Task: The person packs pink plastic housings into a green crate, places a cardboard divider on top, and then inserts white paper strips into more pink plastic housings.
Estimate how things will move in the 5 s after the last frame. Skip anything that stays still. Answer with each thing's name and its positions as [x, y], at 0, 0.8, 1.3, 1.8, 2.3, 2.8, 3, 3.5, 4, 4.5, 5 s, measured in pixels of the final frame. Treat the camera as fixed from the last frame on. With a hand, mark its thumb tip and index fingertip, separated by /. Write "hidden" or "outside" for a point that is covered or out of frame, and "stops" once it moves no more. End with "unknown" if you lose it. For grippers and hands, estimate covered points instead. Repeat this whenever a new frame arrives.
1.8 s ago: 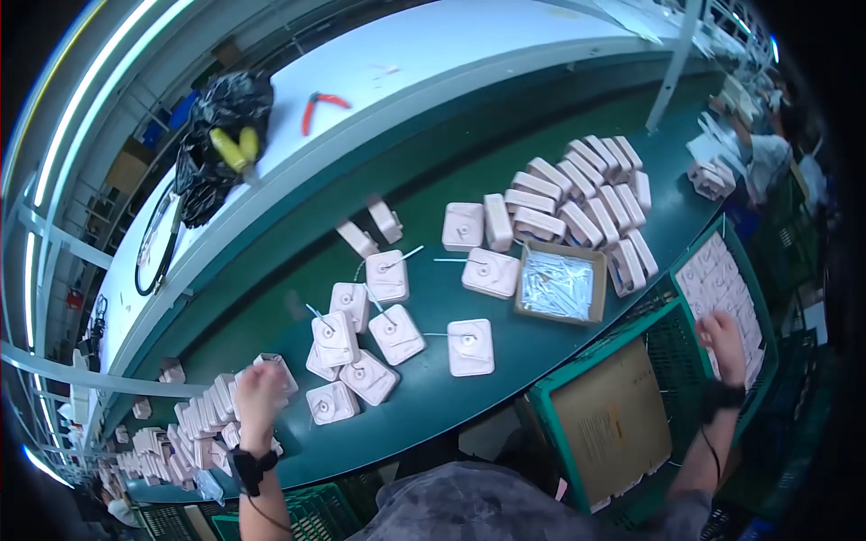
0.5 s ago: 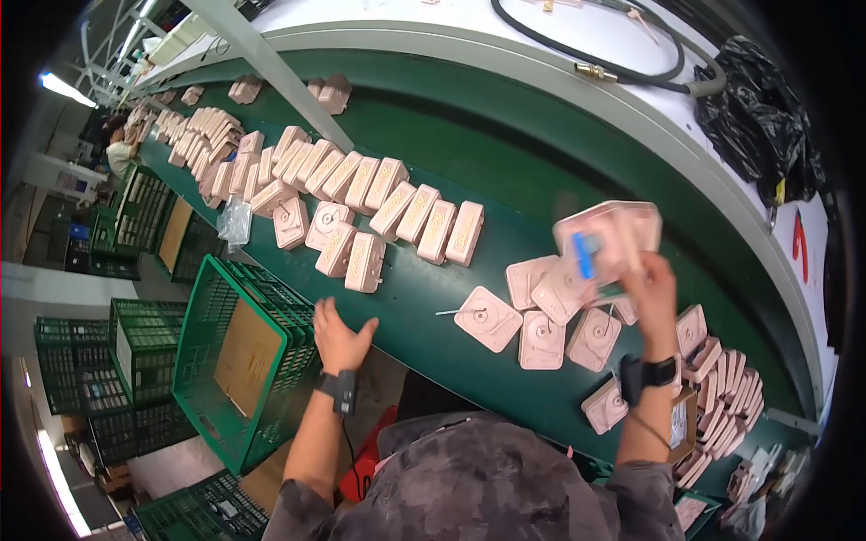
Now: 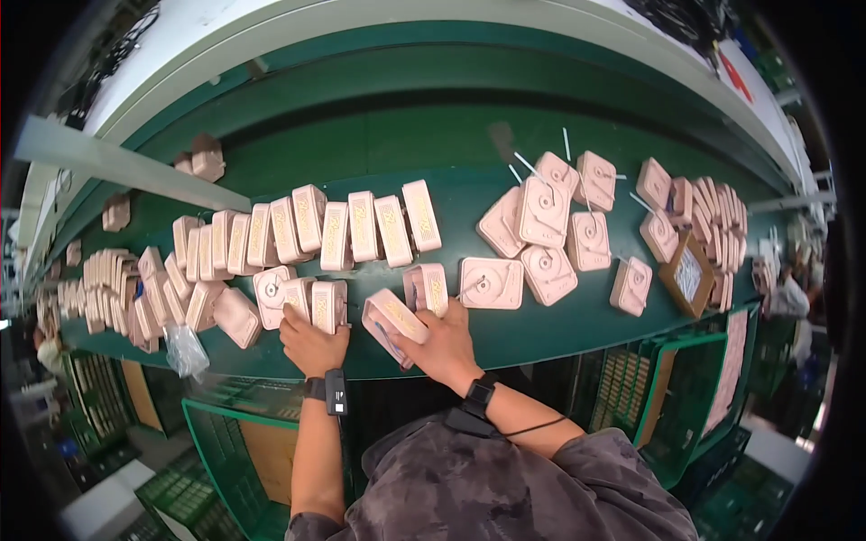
pink housing with paper strip: [491, 283] [491, 283] [485, 293] [686, 415] [663, 342] [675, 342] stops
pink housing with paper strip: [544, 211] [544, 211] [544, 211] [525, 202] [637, 294] [695, 359] [673, 379] [667, 362] stops
pink housing with paper strip: [631, 285] [631, 285] [631, 285] [631, 285] [631, 285] [631, 285] [631, 285] [631, 285] [626, 278] [686, 370] [660, 382]
pink housing with paper strip: [548, 273] [548, 273] [548, 273] [548, 273] [548, 273] [548, 273] [548, 273] [548, 273] [513, 266] [663, 316] [677, 382]
pink plastic housing: [394, 325] [328, 341] hidden hidden hidden hidden hidden hidden hidden hidden hidden
pink plastic housing: [428, 289] [352, 306] hidden hidden hidden hidden hidden hidden hidden hidden hidden
pink plastic housing: [296, 300] [280, 307] hidden hidden hidden hidden hidden hidden hidden hidden hidden
pink plastic housing: [327, 306] [303, 313] hidden hidden hidden hidden hidden hidden hidden hidden hidden
left hand: [339, 328]/[284, 307] [308, 337]/[269, 308] [378, 313]/[350, 274] [531, 232]/[500, 186] [643, 270]/[621, 221] [680, 383]/[703, 347] [663, 394]/[684, 371] [602, 329]/[607, 298] [523, 287]/[494, 257] [657, 351]/[656, 291] [660, 403]/[685, 373]
right hand: [397, 341]/[414, 321] [342, 354]/[348, 328] [474, 299]/[472, 267] [689, 409]/[683, 406] [666, 332]/[665, 357] [686, 371]/[673, 360] [668, 388]/[667, 381] [674, 368]/[672, 371] [604, 293]/[640, 277] [682, 375]/[689, 377] [657, 394]/[652, 401]

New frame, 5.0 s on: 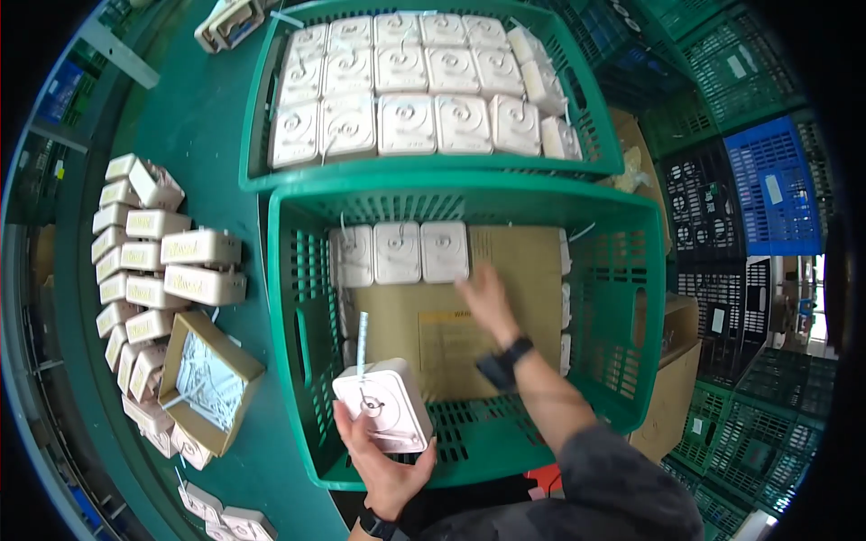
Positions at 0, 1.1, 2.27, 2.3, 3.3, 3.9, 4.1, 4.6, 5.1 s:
pink housing with paper strip: [384, 404] [397, 342] [488, 258] stops
pink housing with paper strip: [249, 523] [249, 523] [534, 267] [535, 263] [528, 256] stops
pink housing with paper strip: outside outside [346, 496] [361, 484] [579, 309] [560, 256] [552, 270] hidden hidden
pink housing with paper strip: [200, 502] [200, 502] [200, 502] [200, 502] [200, 502] [200, 502] [200, 502] [200, 502] [231, 512]
pink housing with paper strip: [225, 539] [225, 539] [225, 539] [225, 539] [225, 539] [225, 539] [225, 539] [225, 539] outside
left hand: [428, 438]/[359, 413] outside [377, 508]/[314, 480] [392, 498]/[328, 468] [544, 403]/[524, 361] [386, 484]/[364, 473] [292, 525]/[266, 530] [254, 533]/outside outside
right hand: [454, 285]/[474, 266] [368, 329]/[373, 318] [498, 304]/[535, 262] [503, 295]/[540, 257] [561, 311]/[570, 290] [567, 250]/[571, 250] [548, 233]/[553, 225] [224, 527]/[192, 503] [260, 534]/[232, 510]

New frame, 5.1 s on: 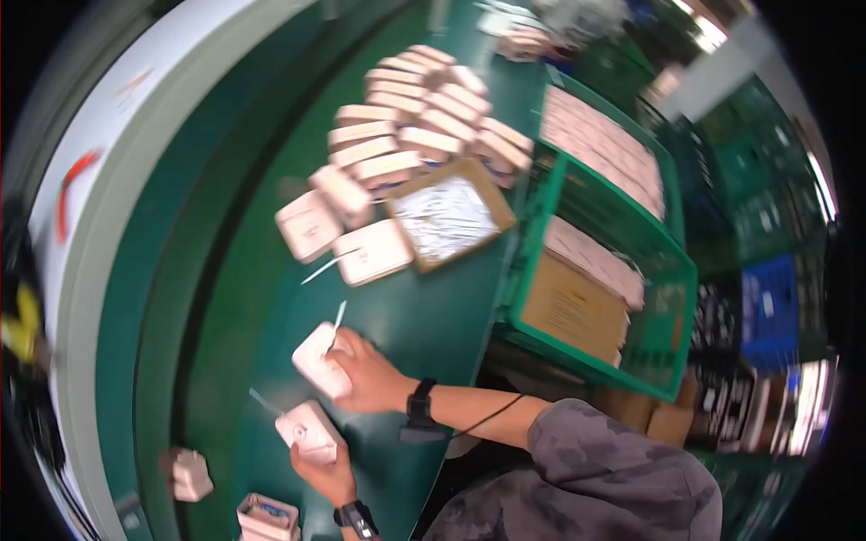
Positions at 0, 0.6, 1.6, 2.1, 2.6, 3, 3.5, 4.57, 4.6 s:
pink housing with paper strip: [325, 358] [528, 272] [538, 252] [538, 252] [538, 252] [538, 252] hidden hidden hidden
pink housing with paper strip: [310, 433] [523, 313] [541, 289] [553, 269] [553, 269] [553, 269] hidden hidden hidden
pink housing with paper strip: [372, 252] [372, 252] [375, 253] [404, 319] [591, 312] [570, 295] hidden hidden hidden
pink plastic housing: hidden hidden hidden hidden hidden hidden [189, 433] outside outside
pink plastic housing: hidden hidden hidden hidden hidden hidden [187, 406] [201, 430] [214, 449]
left hand: [340, 444]/[294, 440] [530, 362]/[487, 322] [382, 293]/[361, 239] [401, 357]/[383, 301] [556, 361]/[562, 310] [490, 375]/[479, 358] [220, 425]/[222, 446] outside outside
right hand: [341, 403]/[331, 355] [520, 289]/[538, 270] [552, 281]/[551, 284] [521, 328]/[519, 287] [585, 334]/[596, 315] [567, 303]/[588, 304] [495, 286]/[489, 281] [229, 422]/[220, 403] [239, 436]/[228, 417]

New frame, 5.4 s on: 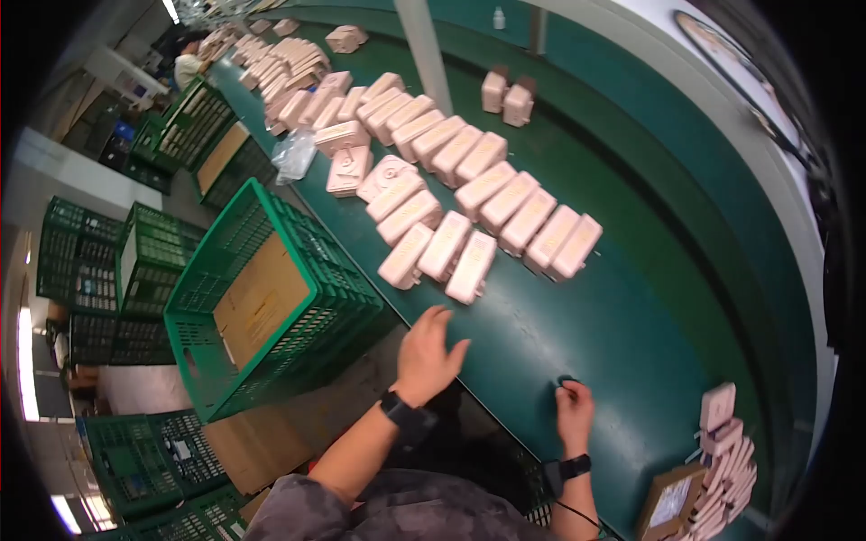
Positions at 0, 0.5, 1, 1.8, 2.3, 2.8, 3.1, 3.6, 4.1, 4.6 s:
pink plastic housing: [405, 256] [417, 253] [343, 305] [211, 335] [221, 320] stops
pink plastic housing: [445, 245] [445, 245] [445, 245] [445, 245] [445, 245] [445, 245] [445, 245] [464, 257] [463, 275] [297, 237]
pink plastic housing: [471, 266] [476, 269] [473, 322] [233, 300] [228, 301] [227, 309] stops
pink plastic housing: [395, 197] [395, 197] [395, 197] [395, 197] [395, 197] [395, 197] [395, 197] [395, 197] [410, 211] [282, 236]
left hand: [465, 344]/[447, 310] [422, 286]/[401, 254] [341, 336]/[336, 317] [212, 347]/[220, 344] [222, 333]/[228, 330] [187, 338]/[197, 335] [114, 345]/[126, 342] [320, 241]/[314, 207] [405, 235]/[398, 217] [272, 268]/[273, 259]
right hand: [564, 387]/[567, 381] [482, 294]/[509, 292] [513, 334]/[504, 325] [228, 313]/[244, 285] [228, 314]/[238, 295] [256, 140]/[271, 126] [280, 37]/[317, 36] [454, 265]/[484, 269] [469, 284]/[474, 290] [296, 246]/[340, 235]

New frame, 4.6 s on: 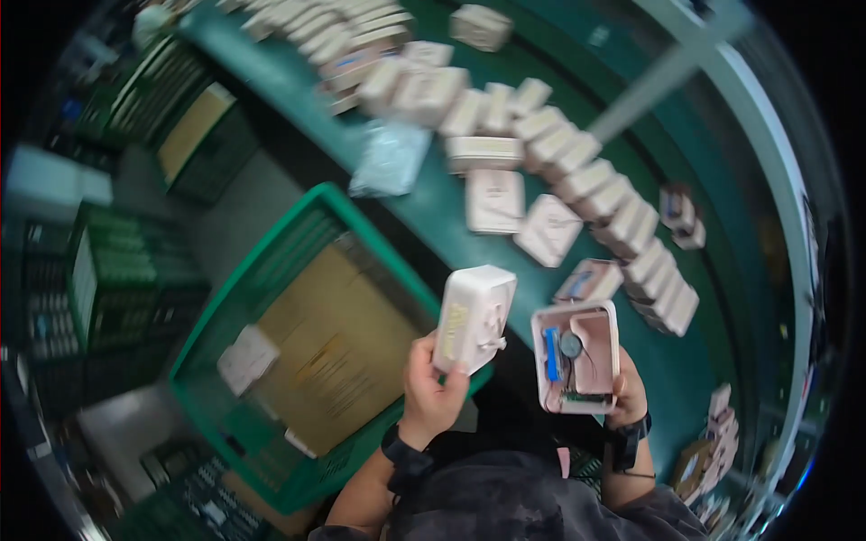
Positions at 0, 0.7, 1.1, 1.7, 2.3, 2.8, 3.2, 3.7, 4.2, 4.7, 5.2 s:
pink plastic housing: [575, 356] [270, 334] stops
pink plastic housing: [474, 319] [280, 405] [271, 407] [262, 405] stops
pink plastic housing: [589, 281] [589, 281] [578, 282] [459, 322] [308, 387] [295, 391] [276, 389] stops
pink plastic housing: [548, 230] [548, 230] [548, 230] [548, 230] [561, 227] [325, 314] [292, 310] stops
pink plastic housing: [494, 202] [494, 202] [494, 202] [494, 202] [494, 202] [494, 202] [494, 202] [503, 218] [334, 287] [318, 284] [318, 284]
pink plastic housing: [483, 153] [483, 153] [483, 153] [483, 153] [483, 153] [483, 153] [483, 153] [483, 153] [483, 153] [484, 156] [366, 279]
left hand: [459, 364]/[447, 345] [274, 425]/[281, 417] [262, 427]/[276, 426] [433, 403]/[395, 357] [303, 407]/[306, 387] [296, 403]/[311, 400] [296, 400]/[306, 396] [395, 343]/[395, 333] [327, 407]/[329, 403] [354, 380]/[356, 377] [373, 352]/[365, 335]
right hand: [612, 383]/[574, 329] [279, 335]/[288, 319] [577, 292]/[604, 284] [461, 361]/[477, 338] [551, 256]/[579, 222] [355, 342]/[332, 306] [308, 313]/[295, 282] [489, 244]/[530, 216] [332, 320]/[347, 274] [460, 179]/[460, 149] [385, 291]/[384, 257]

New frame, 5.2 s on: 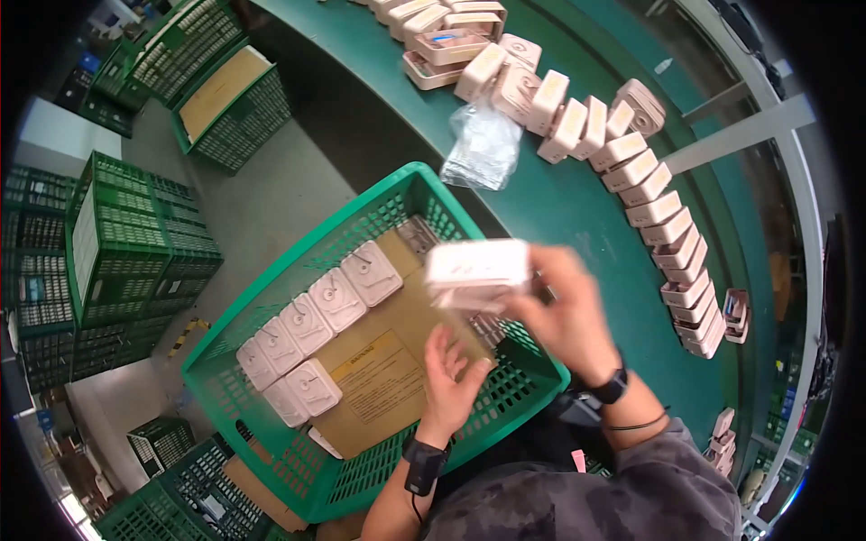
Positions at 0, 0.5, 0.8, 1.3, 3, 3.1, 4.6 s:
pink plastic housing: [706, 341] [706, 341] [706, 341] [709, 332] [644, 361] [610, 358] [437, 291]
pink plastic housing: [478, 273] [332, 364] [342, 360] hidden [344, 356] stops
pair of pink plastic housings: [689, 298] [689, 298] [689, 298] [689, 298] [473, 388] [440, 402] [345, 435]
pink plastic housing: [698, 327] [698, 327] [698, 327] [696, 325] [632, 367] [596, 365] [403, 328]
left hand: [462, 353]/[451, 333] [340, 374]/[356, 370] [356, 359]/[366, 361] [686, 344]/[695, 318] [465, 433]/[448, 406] [436, 446]/[420, 420] [339, 474]/[331, 444]
right hand: [510, 291]/[513, 252] [354, 367]/[360, 365] [626, 344]/[626, 334] [692, 337]/[709, 329] [677, 396]/[681, 326] [647, 392]/[647, 320] [432, 321]/[458, 279]

